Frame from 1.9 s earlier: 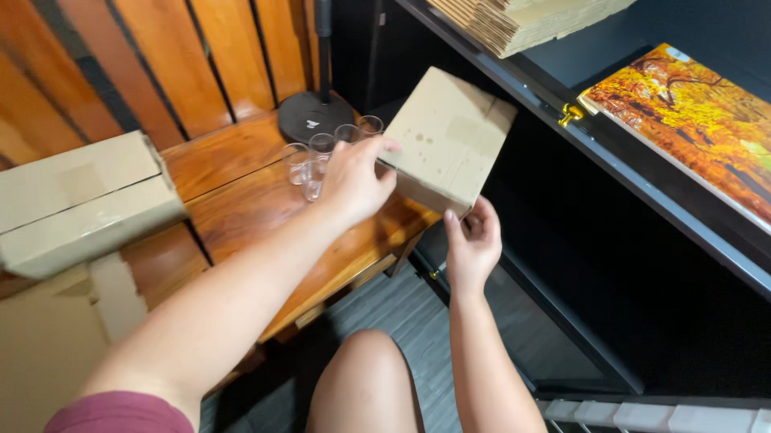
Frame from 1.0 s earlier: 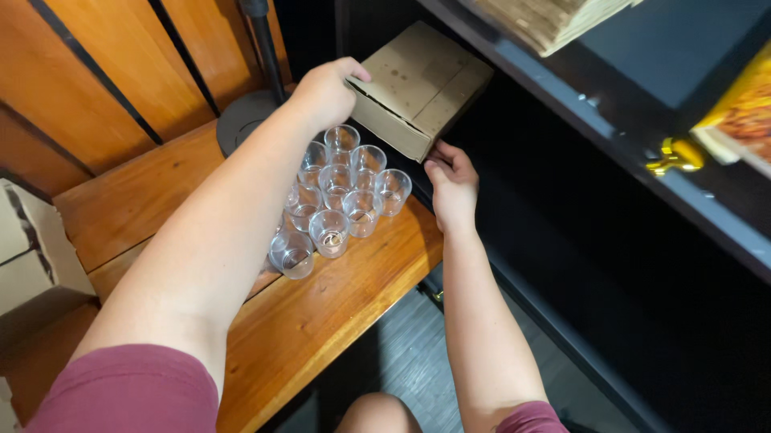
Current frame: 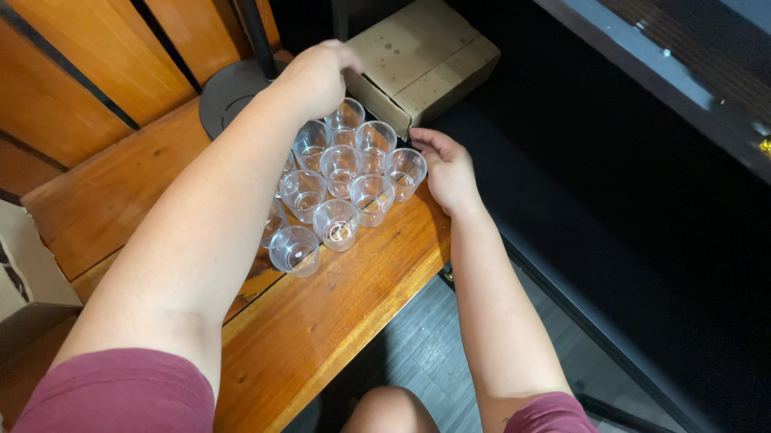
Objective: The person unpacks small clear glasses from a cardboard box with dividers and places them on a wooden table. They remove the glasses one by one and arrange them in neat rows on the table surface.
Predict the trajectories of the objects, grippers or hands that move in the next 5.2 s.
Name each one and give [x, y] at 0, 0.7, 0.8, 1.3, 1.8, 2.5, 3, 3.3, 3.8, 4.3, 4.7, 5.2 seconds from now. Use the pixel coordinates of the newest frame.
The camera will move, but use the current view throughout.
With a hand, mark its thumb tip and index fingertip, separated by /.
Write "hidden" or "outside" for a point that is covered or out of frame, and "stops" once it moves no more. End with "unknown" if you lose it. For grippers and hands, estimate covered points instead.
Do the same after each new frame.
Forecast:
cardboard box of glasses with dividers: [27, 277] [27, 277] [27, 277] [27, 277] [27, 277] [27, 277] outside outside [77, 242] [107, 307] [128, 347] [136, 347]
left hand: [328, 75]/[363, 70] [313, 93]/[325, 71] [279, 131]/[291, 98] outside outside outside outside outside outside outside outside outside
right hand: [425, 151]/[411, 131] [432, 152]/[417, 137] [437, 147]/[423, 133] [456, 209]/[450, 193] [235, 418]/[226, 406] [36, 326]/[82, 268] outside/[16, 265] outside/[39, 249] [115, 256]/[148, 247] [156, 350]/[182, 338] [173, 409]/[196, 388] [182, 414]/[206, 389]

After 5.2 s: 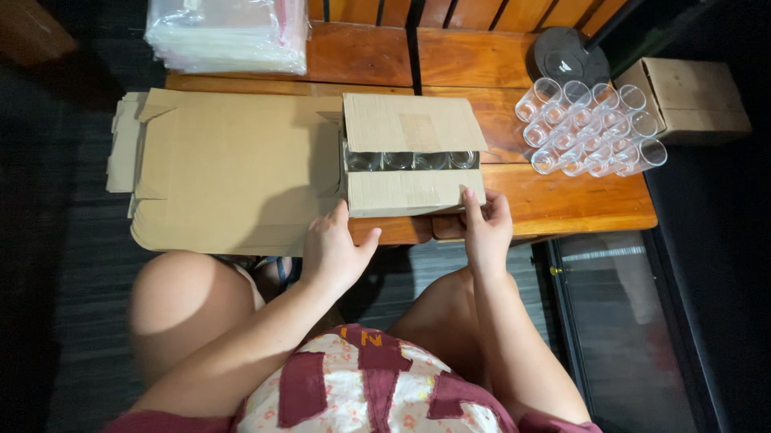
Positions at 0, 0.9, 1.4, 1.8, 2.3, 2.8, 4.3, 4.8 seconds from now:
cardboard box of glasses with dividers: [412, 154] [415, 170] [413, 170] [411, 164] [411, 163] [409, 165] stops
left hand: [375, 233]/[347, 210] [347, 230]/[344, 200] [359, 161]/[363, 143] [359, 49]/[374, 66] [376, 73]/[369, 82] [355, 226]/[345, 205] [348, 237]/[349, 220] [335, 295]/[352, 304]
right hand: [469, 192]/[476, 192] [469, 205]/[481, 199] [477, 203]/[489, 189] [483, 196]/[482, 188] [484, 189]/[485, 186] [482, 191]/[483, 188] [508, 213]/[500, 203] [471, 283]/[477, 276]

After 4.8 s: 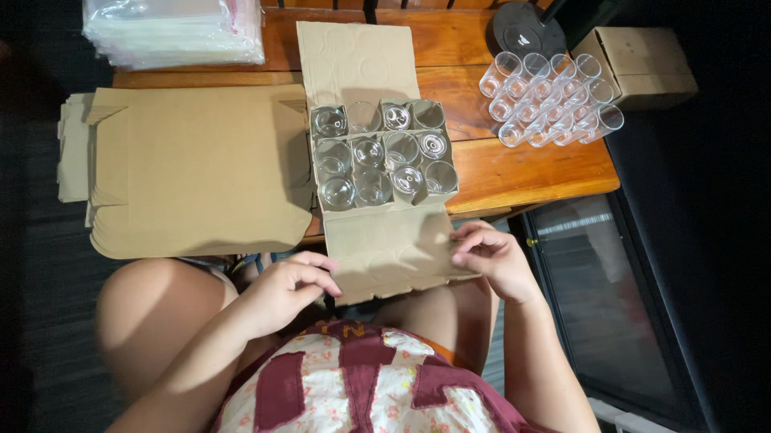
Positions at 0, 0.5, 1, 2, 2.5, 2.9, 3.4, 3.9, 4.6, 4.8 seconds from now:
small clear glass: [441, 178] [441, 178] [441, 178] [440, 178] [441, 178] [444, 175] [486, 155] [569, 170] [608, 162] [613, 152]
left hand: [317, 286]/[335, 293] [336, 294]/[341, 276] [346, 255]/[350, 242] [428, 192]/[421, 168] [436, 198]/[423, 169] [436, 192]/[430, 162] [470, 179]/[480, 134] [557, 186]/[570, 146] [598, 173]/[595, 159] [601, 166]/[591, 160]
right hand: [451, 261]/[457, 254] [434, 262]/[436, 251] [447, 225]/[452, 215] [452, 197]/[452, 162] [443, 200]/[448, 161] [444, 194]/[451, 158] [481, 175]/[498, 138] [541, 192]/[584, 156] [582, 164]/[623, 155] [588, 154]/[627, 147]

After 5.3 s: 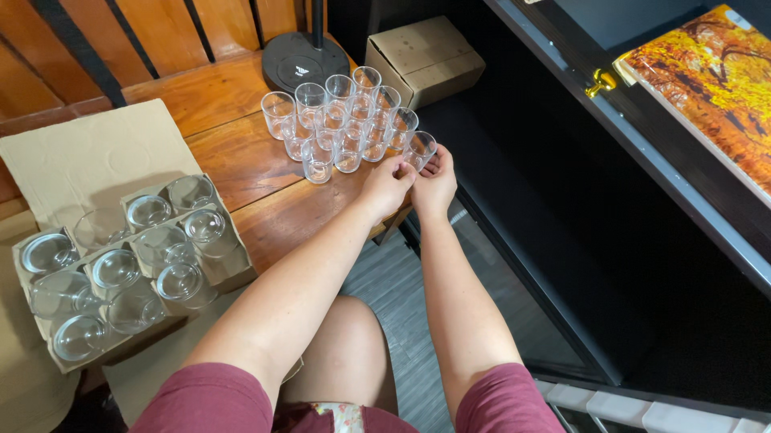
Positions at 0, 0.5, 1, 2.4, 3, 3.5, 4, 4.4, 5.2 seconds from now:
left hand: [415, 171]/[403, 159] [418, 180]/[402, 161] [361, 300]/[364, 278] [155, 296]/[149, 274] [159, 293]/[151, 277] [143, 292]/[150, 278] [145, 293]/[148, 279] [149, 292]/[152, 278] [149, 291]/[155, 278]
right hand: [399, 161]/[429, 143] [416, 168]/[447, 146] [400, 236]/[406, 225] [169, 315]/[170, 266] [173, 313]/[171, 265] [173, 313]/[172, 265] [171, 314]/[172, 266] [171, 314]/[174, 265] [173, 314]/[181, 264]

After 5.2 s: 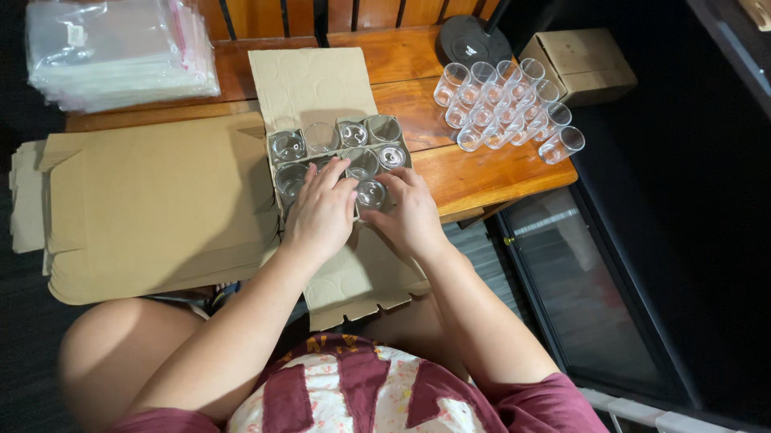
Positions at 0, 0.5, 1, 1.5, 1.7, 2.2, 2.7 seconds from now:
small clear glass: [370, 194] [400, 181] [488, 181] [520, 177] [531, 172] [542, 150] [540, 146]
left hand: [354, 193]/[354, 186] [376, 178]/[389, 164] [483, 170]/[464, 192] [529, 185]/[498, 173] [538, 189]/[516, 166] [537, 163]/[527, 143] [534, 163]/[519, 145]
right hand: [363, 217]/[378, 180] [387, 202]/[412, 165] [481, 196]/[518, 172] [510, 196]/[542, 178] [520, 186]/[552, 173] [531, 162]/[553, 152] [528, 159]/[551, 152]

